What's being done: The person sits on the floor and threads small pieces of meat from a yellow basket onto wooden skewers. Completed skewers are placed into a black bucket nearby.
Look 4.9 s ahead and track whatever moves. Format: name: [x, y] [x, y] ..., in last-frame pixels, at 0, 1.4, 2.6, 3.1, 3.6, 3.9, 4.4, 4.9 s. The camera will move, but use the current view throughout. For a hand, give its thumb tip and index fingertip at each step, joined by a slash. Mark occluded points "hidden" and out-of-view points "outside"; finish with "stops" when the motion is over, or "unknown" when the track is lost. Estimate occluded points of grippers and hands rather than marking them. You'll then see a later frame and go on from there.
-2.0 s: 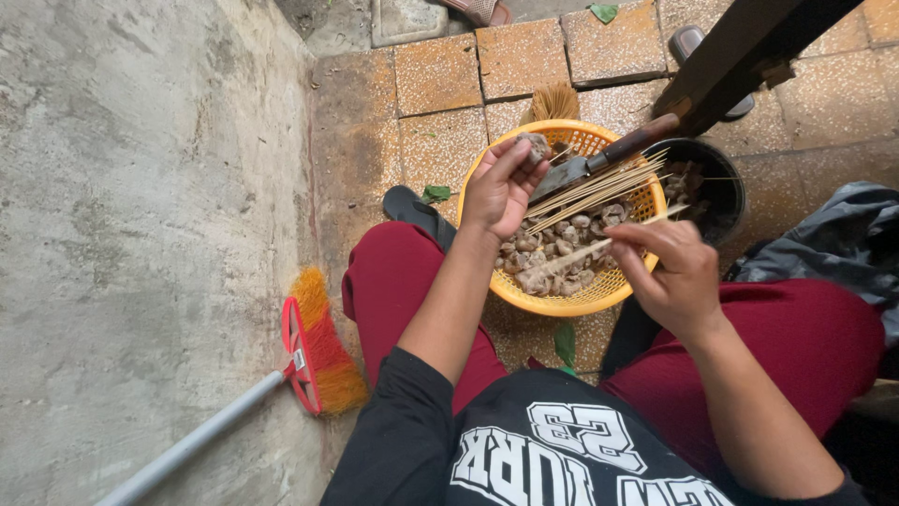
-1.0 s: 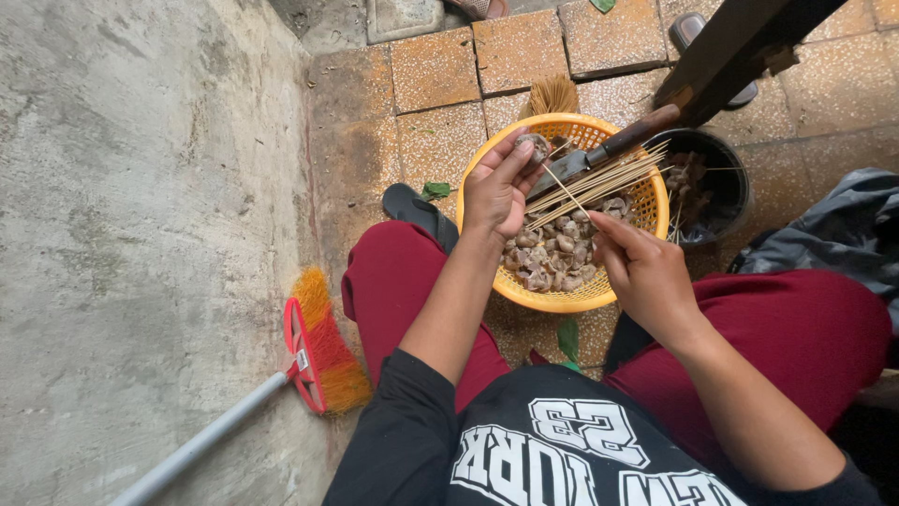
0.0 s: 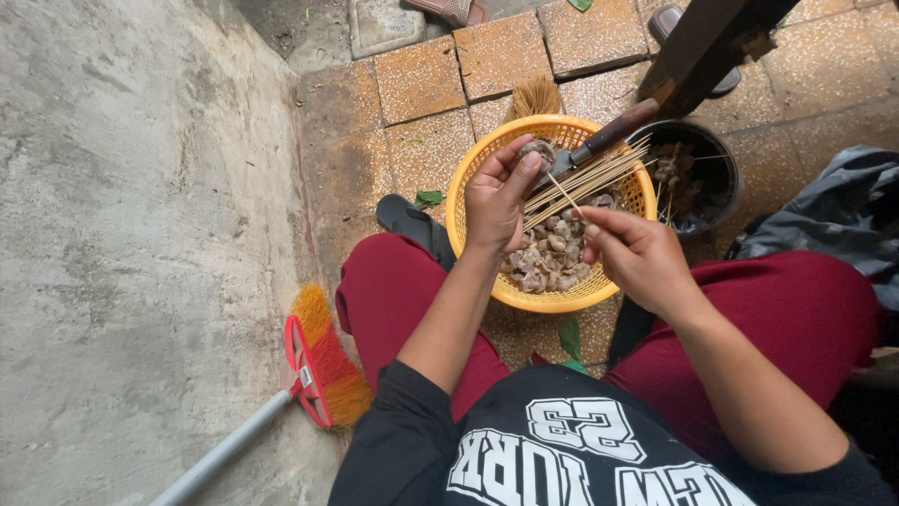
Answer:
wooden skewer: [587, 221] [592, 227] [577, 187] [625, 171] [704, 164] [712, 160] [719, 161] [712, 165]
grey-brown piece of meat: [537, 155] [550, 155] [563, 161] [608, 158] [696, 155] [704, 150] [711, 150] [704, 153]
left hand: [531, 160]/[528, 139] [542, 162]/[549, 146] [559, 170]/[558, 150] [565, 165]/[559, 138] [503, 225]/[504, 224] [529, 243]/[530, 242] [545, 237]/[546, 237] [561, 244]/[569, 243]
right hand: [591, 232]/[576, 213] [593, 210]/[580, 218] [583, 196]/[574, 197] [635, 184]/[633, 181] [716, 177]/[715, 179] [723, 176]/[720, 173] [730, 175]/[729, 174] [722, 173]/[722, 175]

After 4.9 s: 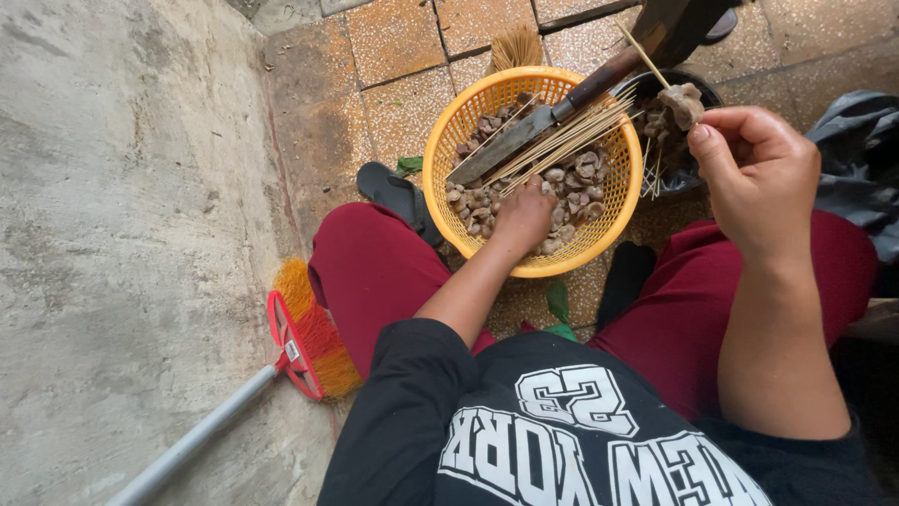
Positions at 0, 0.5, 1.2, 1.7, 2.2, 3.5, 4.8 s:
wooden skewer: [690, 118] [667, 122] [628, 168] [624, 162] [623, 161] [618, 167] [601, 167]
grey-brown piece of meat: [681, 105] [658, 112] [618, 162] [615, 156] [613, 156] [608, 164] [597, 162]
grey-brown piece of meat: hidden hidden [534, 137] [525, 129] [531, 133] [538, 130] [556, 140]
left hand: [542, 211]/[551, 210] [588, 222]/[595, 198] [543, 137]/[546, 127] [528, 134]/[522, 124] [532, 136]/[529, 130] [520, 127]/[533, 117] [533, 136]/[555, 121]
right hand: [700, 127]/[701, 128] [678, 135]/[677, 135] [642, 179]/[645, 168] [637, 171]/[641, 160] [637, 171]/[641, 160] [638, 175]/[637, 169] [620, 180]/[619, 170]

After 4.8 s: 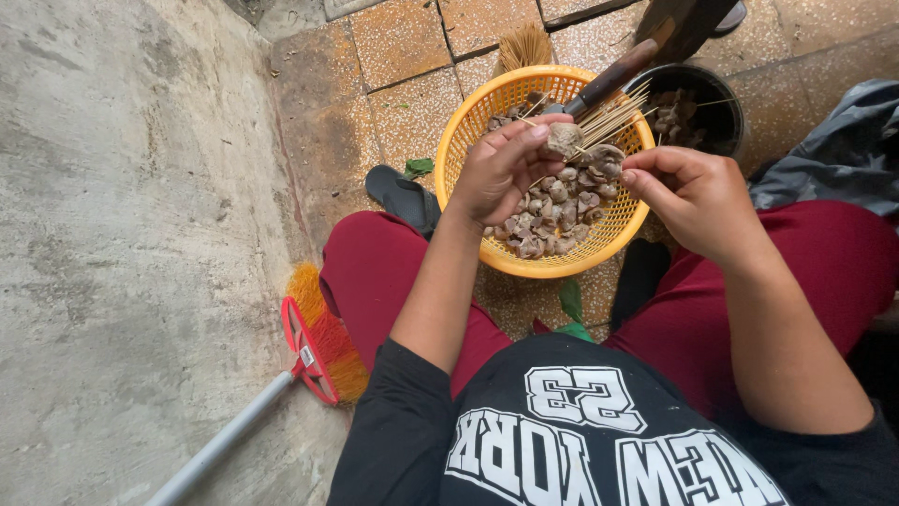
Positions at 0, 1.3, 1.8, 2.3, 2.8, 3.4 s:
wooden skewer: [610, 164] [601, 178] [595, 183] [606, 181] [617, 165] [607, 167]
grey-brown piece of meat: [605, 160] [599, 175] [592, 178] [602, 174] [612, 159] [601, 161]
grey-brown piece of meat: [563, 139] [560, 154] [557, 165] [564, 160] [577, 143] [563, 141]
left hand: [541, 135]/[563, 120] [563, 167]/[560, 110] [563, 145]/[551, 97] [357, 138]/[360, 146] [0, 15]/outside [435, 87]/[430, 61]
right hand: [629, 177]/[628, 167] [624, 188]/[620, 186] [619, 192]/[614, 188] [630, 189]/[627, 179] [641, 177]/[636, 168] [625, 183]/[621, 173]

